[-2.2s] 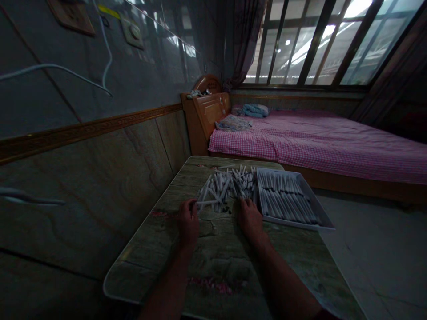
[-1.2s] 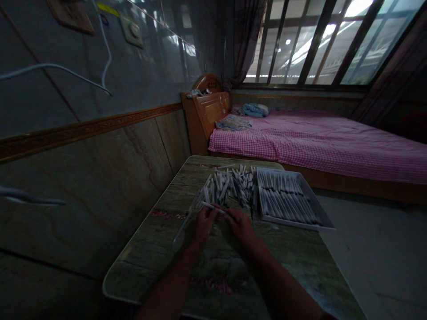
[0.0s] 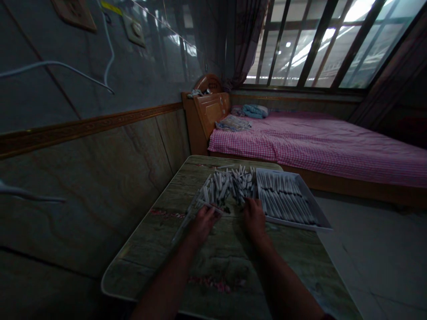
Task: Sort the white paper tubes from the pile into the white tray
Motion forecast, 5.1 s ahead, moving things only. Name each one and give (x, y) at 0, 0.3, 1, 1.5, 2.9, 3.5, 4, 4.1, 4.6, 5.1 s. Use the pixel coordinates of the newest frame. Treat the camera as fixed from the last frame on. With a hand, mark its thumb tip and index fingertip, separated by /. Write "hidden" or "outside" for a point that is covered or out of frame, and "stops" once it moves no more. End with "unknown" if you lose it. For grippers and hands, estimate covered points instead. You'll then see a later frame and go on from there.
left hand: (215, 206)/(214, 208) (209, 202)/(208, 205) (210, 202)/(208, 204) (211, 203)/(208, 205) (214, 206)/(211, 205) (217, 207)/(213, 206) (219, 208)/(214, 208) (218, 208)/(214, 208) (222, 211)/(217, 210) (223, 211)/(218, 210)
right hand: (247, 206)/(242, 200) (237, 211)/(231, 209) (237, 216)/(230, 212) (237, 218)/(230, 214) (231, 212)/(228, 210) (230, 213)/(226, 213) (228, 213)/(226, 214) (228, 213)/(226, 214) (229, 214)/(226, 223) (231, 212)/(227, 221)

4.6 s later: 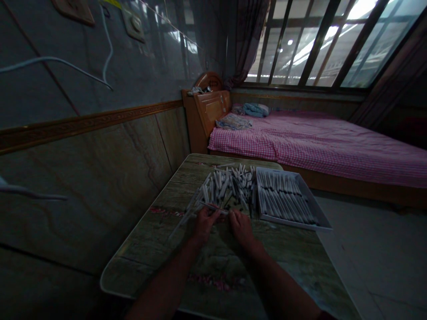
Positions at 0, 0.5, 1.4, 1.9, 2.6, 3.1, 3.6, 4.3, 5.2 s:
pair of thin white tubes: (217, 209) (217, 209) (216, 208) (215, 209) (215, 209) (229, 200) (241, 193) (247, 195) (246, 190)
pile of white tubes: (224, 184) (224, 184) (224, 184) (224, 184) (224, 184) (232, 180) (228, 178) (227, 185) (223, 193)
left hand: (222, 210)/(217, 209) (223, 210)/(217, 209) (222, 208)/(216, 208) (222, 209)/(217, 209) (223, 211)/(218, 210) (234, 187)/(234, 185) (249, 177)/(249, 174) (239, 199)/(242, 193) (220, 214)/(223, 207)

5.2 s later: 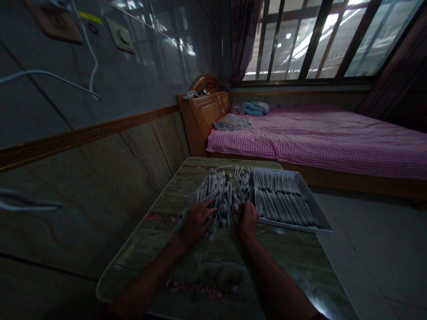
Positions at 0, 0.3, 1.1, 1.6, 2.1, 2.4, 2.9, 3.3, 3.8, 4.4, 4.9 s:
pair of thin white tubes: (240, 193) (239, 194) (214, 206) (210, 208) (210, 210) (210, 212) (210, 206) (283, 200) (305, 211) hidden hidden
left hand: (214, 219)/(218, 211) (220, 222)/(224, 218) (197, 202)/(195, 199) (193, 201)/(193, 203) (198, 204)/(196, 203) (199, 205)/(197, 205) (197, 203)/(197, 198) (202, 204)/(202, 201) (205, 206)/(205, 204) (194, 202)/(199, 204) (194, 202)/(198, 204)
right hand: (246, 200)/(243, 210) (246, 202)/(243, 211) (228, 212)/(223, 212) (224, 214)/(221, 215) (223, 217)/(220, 215) (223, 218)/(220, 221) (225, 212)/(226, 221) (287, 205)/(285, 205) (311, 217)/(309, 219) (252, 215)/(249, 214) (216, 233)/(218, 233)

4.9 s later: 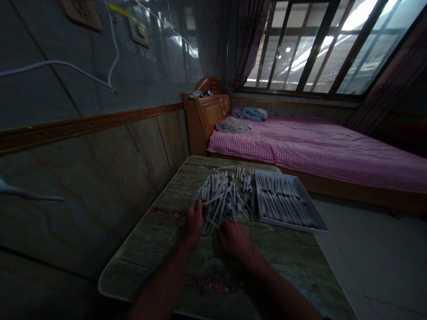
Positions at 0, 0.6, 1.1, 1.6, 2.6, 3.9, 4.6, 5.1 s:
pair of thin white tubes: (211, 202) (218, 211) (208, 204) (206, 203) (207, 202) (215, 208) (218, 210) (218, 210)
left hand: (202, 199)/(205, 201) (223, 211)/(221, 211) (215, 203)/(213, 205) (208, 200)/(206, 203) (209, 201)/(208, 203) (218, 207)/(215, 206) (222, 210)/(217, 209) (222, 209)/(217, 208)
right hand: (221, 230)/(223, 230) (230, 222)/(228, 223) (238, 223)/(238, 221) (241, 215)/(236, 218) (238, 217)/(233, 215) (234, 216)/(232, 214) stops

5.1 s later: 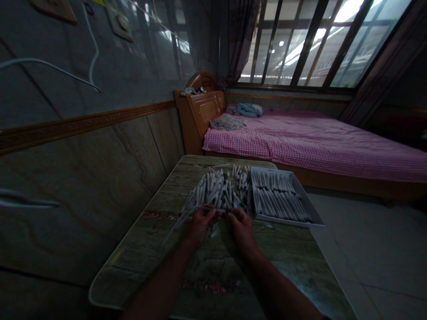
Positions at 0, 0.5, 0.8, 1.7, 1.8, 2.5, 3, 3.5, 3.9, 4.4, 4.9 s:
pair of thin white tubes: (213, 210) (213, 211) (214, 212) (214, 211) (215, 212) (215, 212) (215, 213) (215, 214) (225, 206) (223, 207) (217, 208)
left hand: (217, 209)/(213, 208) (218, 210)/(213, 209) (219, 212)/(214, 211) (220, 212)/(216, 211) (221, 213)/(216, 212) (221, 212)/(216, 213) (221, 214)/(217, 214) (221, 219)/(219, 216) (218, 237)/(217, 229) (216, 223)/(217, 223) (201, 201)/(201, 203)
right hand: (228, 214)/(227, 212) (229, 215)/(227, 214) (231, 215)/(227, 221) (228, 216)/(226, 222) (229, 217)/(225, 224) (228, 217)/(226, 224) (228, 220)/(223, 225) (227, 217)/(222, 219) (233, 210)/(230, 216) (233, 211)/(229, 212) (232, 214)/(227, 212)

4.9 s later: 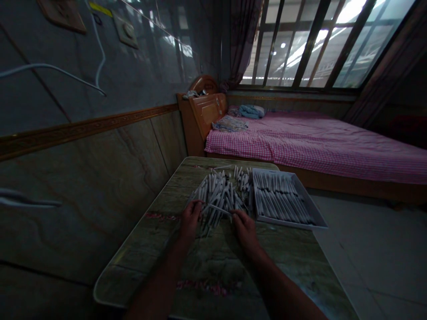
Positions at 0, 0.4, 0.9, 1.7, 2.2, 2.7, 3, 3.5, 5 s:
pair of thin white tubes: (218, 209) (218, 209) (217, 212) (215, 216) (213, 216) (274, 193) (300, 183) hidden hidden
left hand: (203, 202)/(203, 204) (203, 202)/(205, 205) (206, 203)/(208, 206) (206, 204)/(209, 209) (204, 203)/(207, 200) (205, 203)/(203, 199) (211, 206)/(208, 202) (209, 205)/(207, 203) (218, 211)/(217, 213)
right hand: (233, 215)/(228, 213) (234, 216)/(228, 214) (232, 217)/(226, 215) (226, 222)/(223, 225) (219, 222)/(223, 231) unknown

